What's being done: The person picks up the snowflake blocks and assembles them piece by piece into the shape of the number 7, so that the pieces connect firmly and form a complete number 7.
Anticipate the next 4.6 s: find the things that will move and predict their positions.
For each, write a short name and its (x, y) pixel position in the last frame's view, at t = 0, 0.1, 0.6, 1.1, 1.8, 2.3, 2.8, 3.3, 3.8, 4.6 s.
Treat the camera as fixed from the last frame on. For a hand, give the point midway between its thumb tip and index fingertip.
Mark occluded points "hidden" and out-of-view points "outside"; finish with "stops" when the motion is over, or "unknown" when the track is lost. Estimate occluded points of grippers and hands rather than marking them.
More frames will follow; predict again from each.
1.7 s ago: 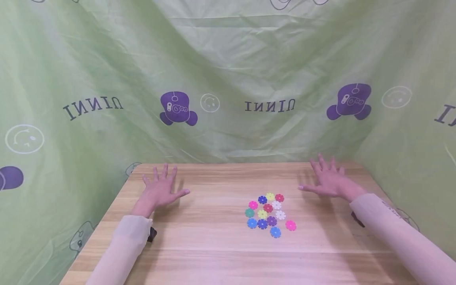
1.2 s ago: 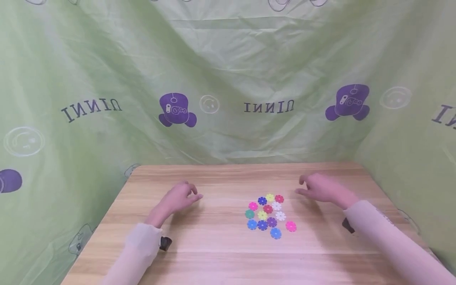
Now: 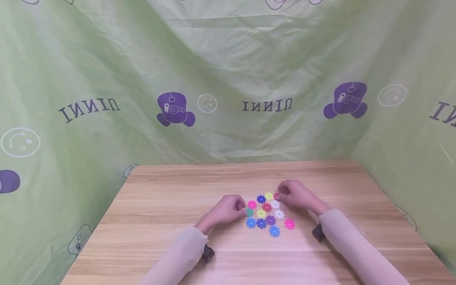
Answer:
green snowflake block: (249, 213) (249, 213) (249, 212) (249, 211) (251, 206) (246, 205) stops
red snowflake block: (277, 196) (278, 197) (277, 196) (278, 196) (274, 192) (264, 198) (254, 202) stops
left hand: (247, 212) (248, 213) (250, 214) (250, 215) (249, 207) (246, 205) stops
right hand: (278, 196) (277, 196) (277, 197) (278, 198) (276, 195) (265, 202) (257, 205) (254, 206) stops

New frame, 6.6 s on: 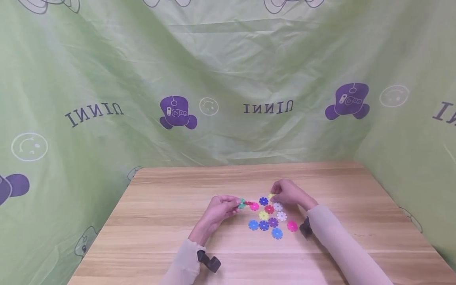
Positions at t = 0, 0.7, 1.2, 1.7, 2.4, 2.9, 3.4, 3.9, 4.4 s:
yellow snowflake block: (271, 197) (270, 194) (263, 199) (260, 204) (258, 205) (258, 207) (259, 208) (257, 201) (249, 202)
left hand: (242, 203) (241, 203) (242, 204) (241, 204) (243, 205) (244, 207) (245, 208) (252, 206) (249, 206)
right hand: (273, 199) (272, 194) (266, 198) (264, 204) (262, 206) (262, 207) (261, 208) (261, 202) (269, 196)

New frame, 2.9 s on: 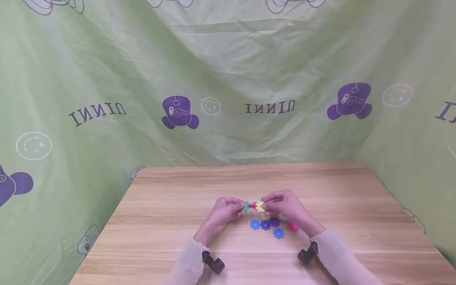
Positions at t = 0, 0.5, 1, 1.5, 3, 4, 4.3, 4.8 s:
green snowflake block: (247, 206) (247, 208) (245, 199) (237, 198) (233, 198) (234, 199) (233, 198) (229, 195)
red snowflake block: (253, 205) (254, 207) (251, 200) (244, 200) (240, 199) (242, 201) (240, 199) (236, 195)
yellow snowflake block: (259, 207) (260, 208) (258, 201) (251, 201) (247, 201) (249, 202) (247, 200) (243, 196)
white snowflake block: (280, 207) (280, 207) (280, 207) (280, 207) (264, 198) (256, 203) (255, 201) (250, 198)
right hand: (263, 207) (263, 208) (262, 201) (271, 195) (266, 200) (258, 207) (256, 205) (277, 207)

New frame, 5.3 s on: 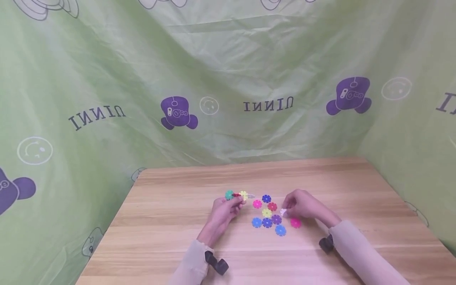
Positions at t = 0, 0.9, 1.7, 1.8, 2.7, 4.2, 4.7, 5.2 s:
green snowflake block: (229, 195) (229, 195) (228, 194) (228, 194) (231, 194) (234, 175) (237, 180) (235, 181)
red snowflake block: (237, 195) (236, 195) (235, 194) (235, 194) (239, 195) (237, 180) (240, 186) (237, 187)
yellow snowflake block: (244, 196) (243, 195) (243, 194) (243, 194) (246, 197) (240, 186) (242, 192) (240, 192)
white snowflake block: (251, 196) (250, 196) (251, 195) (251, 195) (252, 197) (243, 192) (245, 199) (242, 199)
white snowflake block: (284, 212) (273, 203) (262, 197) (261, 197) (258, 199) (246, 199) (247, 205) (244, 205)
right hand: (286, 216) (277, 204) (265, 198) (264, 197) (262, 200) (263, 195) (266, 199) (267, 200)

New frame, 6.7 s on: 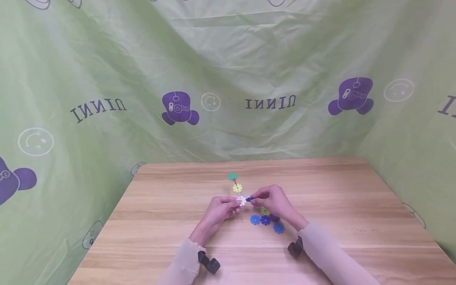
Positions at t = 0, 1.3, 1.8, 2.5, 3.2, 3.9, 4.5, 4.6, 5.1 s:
dark blue snowflake block: (249, 199) (247, 205) (246, 204) (242, 198) stops

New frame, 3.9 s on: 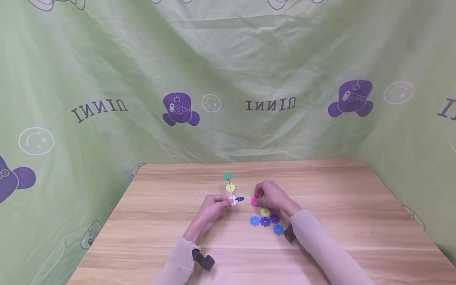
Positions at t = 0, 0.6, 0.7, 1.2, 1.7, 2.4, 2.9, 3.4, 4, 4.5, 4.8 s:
pink snowflake block: (254, 202) (252, 200) (251, 198) (250, 200) (250, 200) (249, 202) (249, 201) (248, 204) (242, 200) stops
right hand: (256, 204) (254, 201) (253, 199) (253, 199) (253, 199) (250, 201) (249, 199) (249, 202) (243, 198) (246, 195) (260, 200)

